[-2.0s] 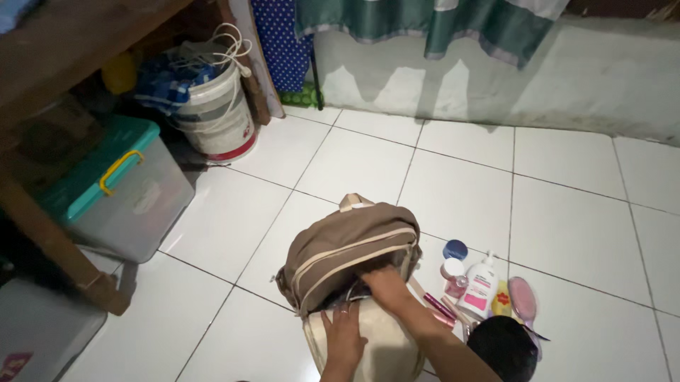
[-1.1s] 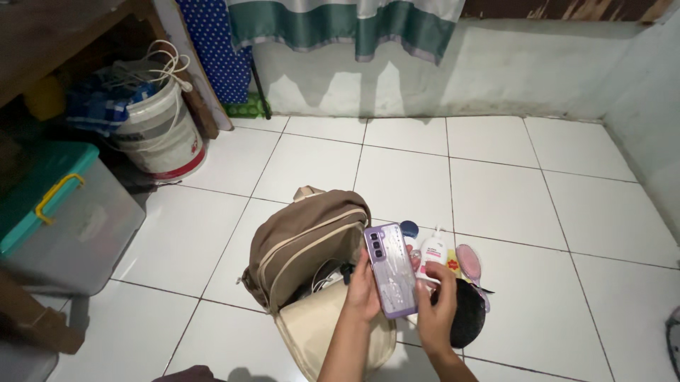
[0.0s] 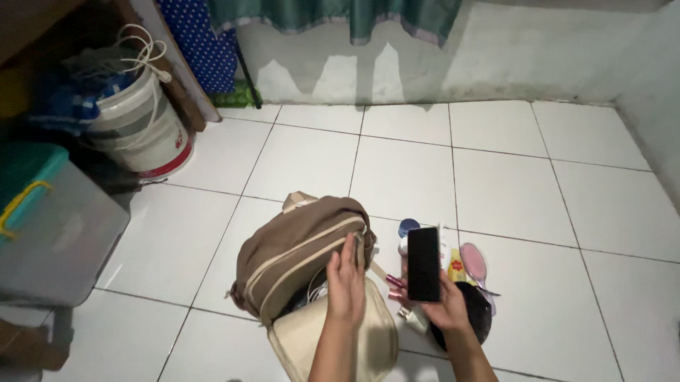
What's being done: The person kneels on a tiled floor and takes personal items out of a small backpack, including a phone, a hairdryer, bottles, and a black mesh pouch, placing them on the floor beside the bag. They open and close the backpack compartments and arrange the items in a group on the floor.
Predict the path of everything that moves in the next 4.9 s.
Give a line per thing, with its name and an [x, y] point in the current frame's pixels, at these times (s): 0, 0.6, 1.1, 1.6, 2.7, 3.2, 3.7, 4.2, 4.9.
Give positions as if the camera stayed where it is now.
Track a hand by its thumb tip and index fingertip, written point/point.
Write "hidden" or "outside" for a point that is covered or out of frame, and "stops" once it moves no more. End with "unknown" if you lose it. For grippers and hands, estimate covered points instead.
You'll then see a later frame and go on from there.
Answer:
purple smartphone: [423, 264] [379, 238] [388, 243] [387, 251] stops
black smartwatch: hidden hidden hidden [346, 282] [386, 293] [364, 297] [382, 306] [384, 309] [387, 303]
brown and cream backpack: [306, 271] [302, 270] [303, 268] [306, 269] [299, 298] stops
left hand: [334, 254]/[352, 233] [327, 247]/[349, 229] [323, 243]/[346, 227] [323, 251]/[340, 239] [383, 278]/[400, 258] [342, 262]/[363, 252] [355, 272]/[385, 259] [347, 274]/[367, 255] [360, 280]/[384, 266]
right hand: [442, 267]/[416, 258] [374, 251]/[382, 233] [378, 261]/[389, 242] [351, 297]/[344, 296] [400, 308]/[393, 318] [379, 330]/[379, 332] [390, 309]/[378, 316] [393, 311]/[382, 315] [395, 309]/[386, 306]

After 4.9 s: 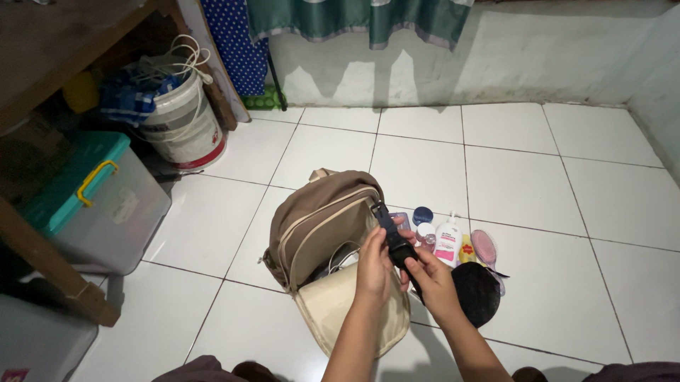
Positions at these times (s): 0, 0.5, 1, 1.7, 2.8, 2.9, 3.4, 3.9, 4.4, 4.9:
black smartwatch: [402, 254] [396, 259] [414, 266] [416, 260] [427, 248] [426, 246] [425, 247] [424, 247] [417, 249] [428, 257]
left hand: [380, 230]/[399, 221] [362, 226]/[373, 233] [388, 238]/[393, 252] [403, 247]/[415, 252] [425, 250]/[419, 247] [423, 250]/[419, 249] [424, 251]/[415, 252] [424, 249]/[412, 251] [420, 248]/[413, 253] [417, 253]/[426, 249]
right hand: [408, 261]/[400, 260] [430, 276]/[430, 265] [463, 254]/[457, 239] [427, 256]/[416, 236] [442, 246]/[446, 243] [455, 244]/[459, 242] [455, 237]/[455, 237] [454, 238]/[453, 237] [435, 262]/[442, 258] [428, 269]/[439, 269]

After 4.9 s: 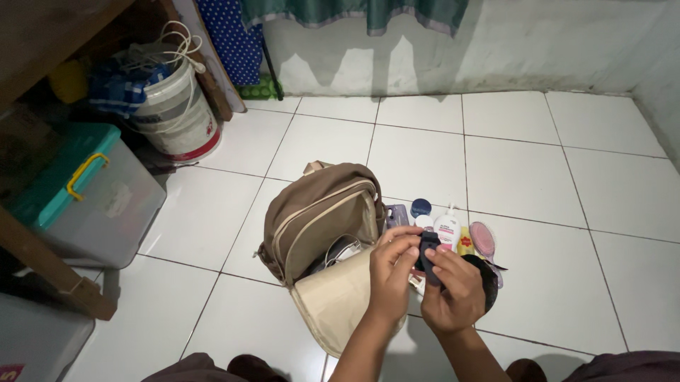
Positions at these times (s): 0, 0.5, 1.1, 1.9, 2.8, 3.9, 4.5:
black smartwatch: [428, 253] [420, 236] [416, 234] [431, 247] [414, 244] [421, 244] [430, 243]
left hand: [417, 248]/[426, 244] [415, 239]/[414, 230] [403, 231]/[408, 233] [410, 242]/[412, 230] [421, 254]/[413, 225] [416, 252]/[417, 229] [426, 259]/[432, 233]
right hand: [429, 265]/[439, 265] [426, 248]/[436, 234] [419, 253]/[435, 229] [419, 264]/[432, 240] [431, 248]/[431, 233] [426, 247]/[429, 234] [444, 238]/[440, 233]

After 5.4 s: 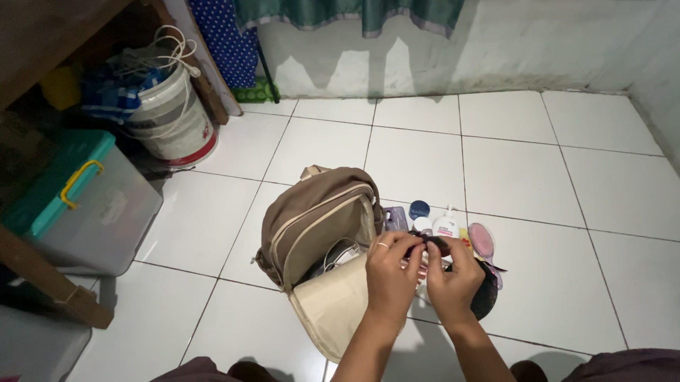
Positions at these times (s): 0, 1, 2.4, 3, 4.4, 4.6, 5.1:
black smartwatch: [427, 243] [428, 242] [409, 259] [408, 240] [403, 243] stops
left hand: [419, 248]/[418, 241] [421, 249]/[412, 239] [397, 238]/[394, 232] [354, 241]/[351, 233] [315, 236]/[314, 232] [313, 235]/[313, 232] [327, 227]/[326, 222]
right hand: [432, 243]/[438, 238] [437, 238]/[438, 237] [423, 252]/[416, 241] [411, 244]/[408, 250] [327, 262]/[324, 249] [331, 264]/[329, 260] [384, 258]/[385, 271]

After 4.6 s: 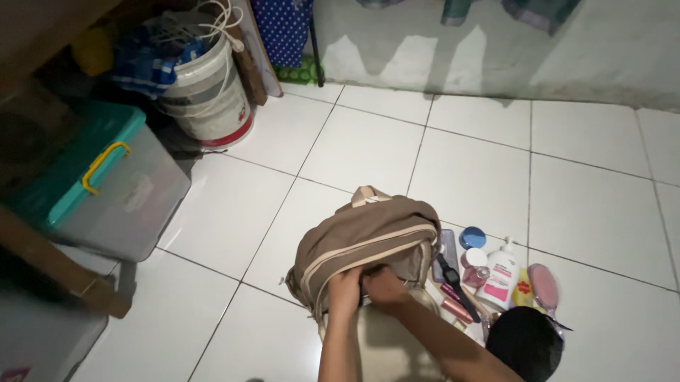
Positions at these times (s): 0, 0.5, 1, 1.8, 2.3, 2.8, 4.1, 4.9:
gray handheld mini fan: hidden [427, 289] [474, 288] [445, 294] [438, 290] [441, 292] [454, 296] [454, 296]
white power bank with short cable: hidden hidden hidden hidden hidden hidden [434, 361] [593, 303]
brown and cream backpack: [364, 267] [367, 272] [373, 275] [373, 275] [366, 277] [367, 273] [373, 280] [396, 296]
left hand: [359, 261]/[358, 254] [377, 256]/[375, 247] [489, 290]/[469, 266] [403, 268]/[405, 263] [371, 290]/[358, 275] [382, 278]/[370, 262] [388, 262]/[384, 255] [496, 305]/[490, 284]
right hand: [369, 287]/[368, 281] [442, 304]/[440, 317] [491, 327]/[483, 311] [449, 314]/[457, 297] [451, 313]/[458, 308] [452, 322]/[457, 317] [432, 359]/[427, 344] [597, 295]/[593, 278]

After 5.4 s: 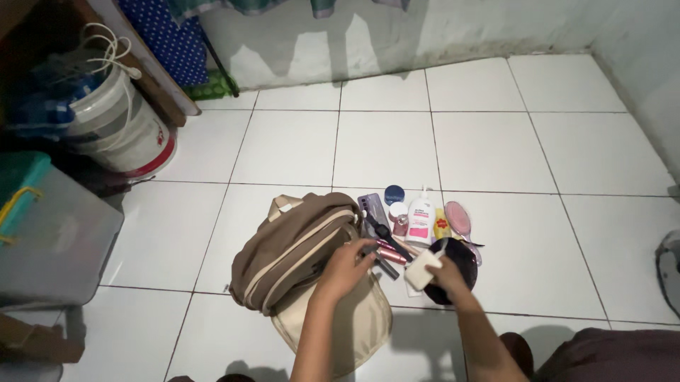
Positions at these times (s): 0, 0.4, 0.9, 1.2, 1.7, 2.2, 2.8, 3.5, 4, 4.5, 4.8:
white power bank with short cable: [423, 270] [404, 286] [396, 293] stops
white charger with long cable: hidden hidden hidden hidden [339, 229] [355, 292] [381, 255] [387, 265] [413, 272] [405, 266] [381, 262]
brown and cream backpack: [302, 262] [302, 262] [291, 251] [294, 254] [294, 268] [303, 266] stops
left hand: [375, 256]/[373, 242] [359, 246]/[358, 230] [298, 233]/[301, 214] [300, 235]/[303, 219] [339, 249]/[343, 242] [352, 237]/[350, 256] [425, 267]/[412, 259] [381, 222]/[384, 246] [315, 209]/[330, 231] [305, 207]/[324, 229] [342, 214]/[358, 235]
right hand: [422, 262]/[423, 257] [398, 279]/[407, 262] [345, 272]/[343, 259] [313, 284]/[312, 282] [335, 209]/[340, 213] [576, 35]/[563, 65] [386, 198]/[382, 215] [381, 301]/[374, 282] [420, 285]/[398, 252] [417, 259]/[386, 258] [396, 260]/[390, 234]

